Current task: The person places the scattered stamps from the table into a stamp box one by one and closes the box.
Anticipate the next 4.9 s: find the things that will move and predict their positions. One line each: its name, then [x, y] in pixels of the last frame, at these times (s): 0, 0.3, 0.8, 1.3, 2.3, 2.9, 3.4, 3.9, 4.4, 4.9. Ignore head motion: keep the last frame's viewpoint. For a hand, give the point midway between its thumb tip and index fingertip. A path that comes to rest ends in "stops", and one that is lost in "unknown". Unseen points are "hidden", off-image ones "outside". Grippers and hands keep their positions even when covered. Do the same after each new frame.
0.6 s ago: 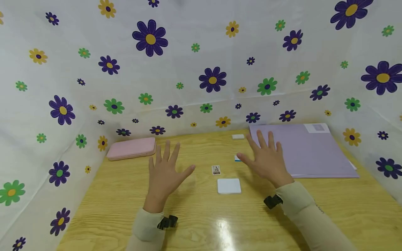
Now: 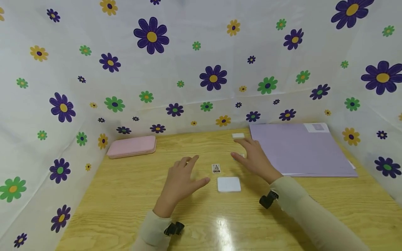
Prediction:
stamp with brown picture: [216, 168] [216, 168] [216, 168] [215, 167] [216, 165] [225, 161] [226, 170] [224, 178] [223, 182] [222, 183]
left hand: [205, 166] [211, 172] [221, 180] stops
right hand: [233, 146] [226, 152] [220, 161] [218, 164] [221, 161] [228, 157] [228, 165] [226, 172] [224, 176] [224, 178]

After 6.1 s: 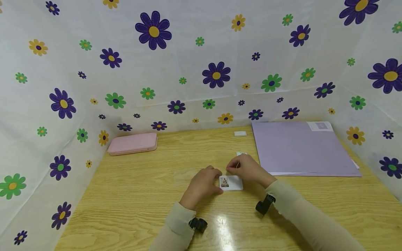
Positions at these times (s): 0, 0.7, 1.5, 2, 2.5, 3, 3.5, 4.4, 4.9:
white stamp with blue-green design: [239, 154] [239, 154] [240, 156] [241, 156] [241, 155] [241, 157] [239, 161] [237, 175] [236, 179]
right hand: [227, 169] [236, 154] [242, 152] [243, 154] [243, 153] [242, 155] [240, 157] [237, 170] [236, 174]

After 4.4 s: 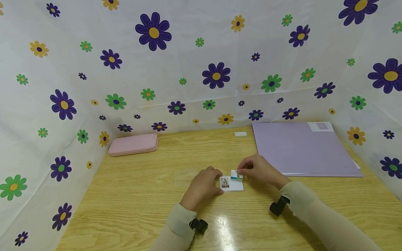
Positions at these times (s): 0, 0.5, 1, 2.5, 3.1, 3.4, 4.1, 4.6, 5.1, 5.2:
left hand: [223, 182] [223, 182] [223, 182] [223, 182] [222, 178] [218, 175] [205, 173] [195, 174] [184, 176] [183, 175]
right hand: [238, 171] [236, 175] [235, 177] [236, 178] [233, 174] [227, 172] [214, 171] [205, 172] [197, 175] [197, 175]

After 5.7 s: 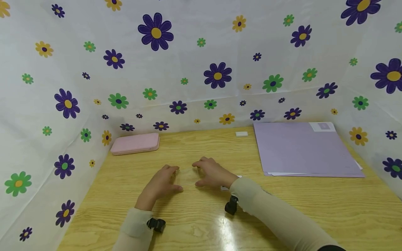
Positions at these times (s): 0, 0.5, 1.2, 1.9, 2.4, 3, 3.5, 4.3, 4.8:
clear plastic box lid: [188, 176] [187, 177] [188, 177] [194, 179] [200, 179] [212, 179] [223, 182] [233, 183] [233, 183]
left hand: [183, 176] [183, 177] [184, 177] [188, 177] [194, 177] [204, 176] [214, 178] [224, 180] [225, 180]
right hand: [195, 174] [194, 174] [196, 174] [202, 174] [208, 174] [219, 173] [229, 177] [239, 179] [240, 179]

